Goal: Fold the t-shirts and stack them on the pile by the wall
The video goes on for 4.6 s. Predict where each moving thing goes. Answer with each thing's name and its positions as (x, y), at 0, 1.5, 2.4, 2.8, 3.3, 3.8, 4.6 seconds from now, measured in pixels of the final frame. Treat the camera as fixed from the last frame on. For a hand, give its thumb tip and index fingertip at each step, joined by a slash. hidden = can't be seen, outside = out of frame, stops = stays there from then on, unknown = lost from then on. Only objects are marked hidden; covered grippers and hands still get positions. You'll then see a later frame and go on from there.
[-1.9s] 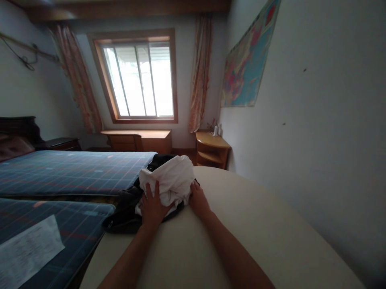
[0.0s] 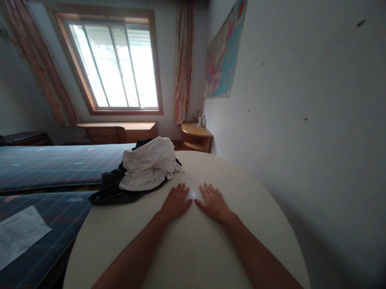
white t-shirt: (151, 164) (151, 163) (169, 176) (167, 173) (167, 177) (172, 188) (211, 190)
crumpled off-white garment: hidden hidden (138, 169) (138, 169) (138, 169) (138, 169) (151, 157)
left hand: (190, 200)/(189, 190) (160, 178)/(151, 165) (188, 197)/(201, 188) (176, 183)/(176, 170) (190, 188)/(191, 189) (169, 160)/(171, 151) (145, 149)/(141, 145)

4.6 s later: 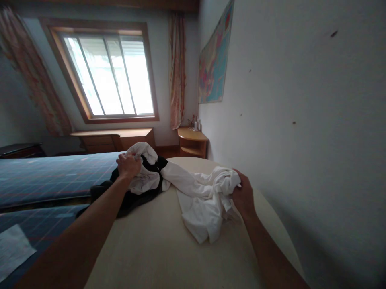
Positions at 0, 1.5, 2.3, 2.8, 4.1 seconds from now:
white t-shirt: (205, 199) (204, 238) (180, 235) stops
left hand: (137, 158)/(133, 154) (191, 225)/(188, 203) (154, 190)/(156, 193) (144, 188)/(145, 185) (151, 189)/(150, 189)
right hand: (233, 181)/(233, 170) (203, 209)/(197, 206) (201, 216)/(199, 205) (206, 202)/(205, 200) (208, 207)/(208, 201)

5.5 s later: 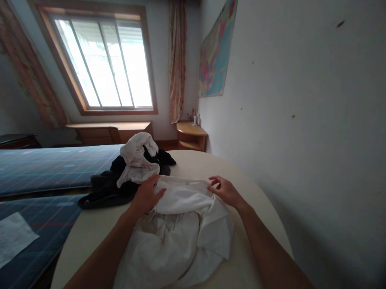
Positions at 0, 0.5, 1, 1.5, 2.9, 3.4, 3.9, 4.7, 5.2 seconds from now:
white t-shirt: (180, 229) (180, 229) (180, 221) (178, 218) (191, 206) (189, 201) (186, 197) (192, 197) (194, 195)
left hand: (163, 188)/(161, 176) (168, 199)/(170, 189) (165, 195)/(161, 188) (164, 199)/(163, 192) (176, 199)/(174, 198) (174, 193)/(173, 194) (163, 186)/(160, 187) (188, 235)/(197, 212) (183, 205)/(183, 201)
right hand: (207, 187)/(208, 180) (213, 181)/(214, 183) (207, 191)/(215, 187) (226, 177)/(226, 178) (229, 185)/(237, 172) (211, 192)/(215, 191) (211, 198)/(211, 198) (214, 196)/(211, 180) (222, 186)/(218, 174)

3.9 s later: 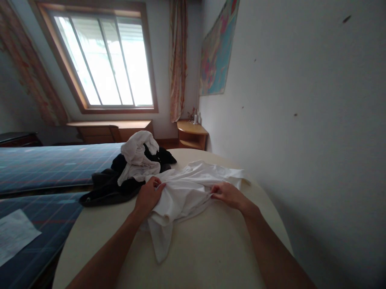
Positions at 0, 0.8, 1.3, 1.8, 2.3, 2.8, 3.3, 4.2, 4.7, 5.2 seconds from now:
white t-shirt: (187, 195) (193, 195) (195, 193) (198, 192) (195, 193) (207, 213) (204, 218) (206, 220) (204, 220) (205, 217)
left hand: (164, 184)/(161, 185) (189, 232)/(198, 210) (184, 203)/(184, 199) (190, 226)/(195, 222) (197, 232)/(201, 224) (210, 247)/(211, 240) (173, 204)/(176, 197) (163, 192)/(165, 181) (158, 190)/(163, 182) (169, 194)/(168, 183)
right hand: (212, 196)/(212, 196) (215, 195)/(211, 178) (222, 185)/(218, 172) (235, 181)/(234, 173) (211, 184)/(212, 178) (232, 228)/(230, 203) (214, 210)/(216, 208) (174, 278)/(159, 263) unknown

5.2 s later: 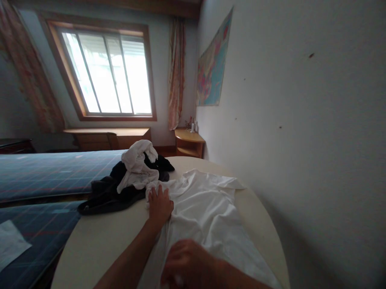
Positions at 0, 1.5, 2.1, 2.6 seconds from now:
white t-shirt: (202, 223) (187, 224) (183, 222) (191, 226)
left hand: (168, 201)/(166, 190) (163, 192)/(163, 190) (149, 195)/(150, 193) (172, 198)/(172, 192)
right hand: outside/(162, 287) (193, 183)/(193, 184) (204, 178)/(202, 173) (210, 196)/(209, 195)

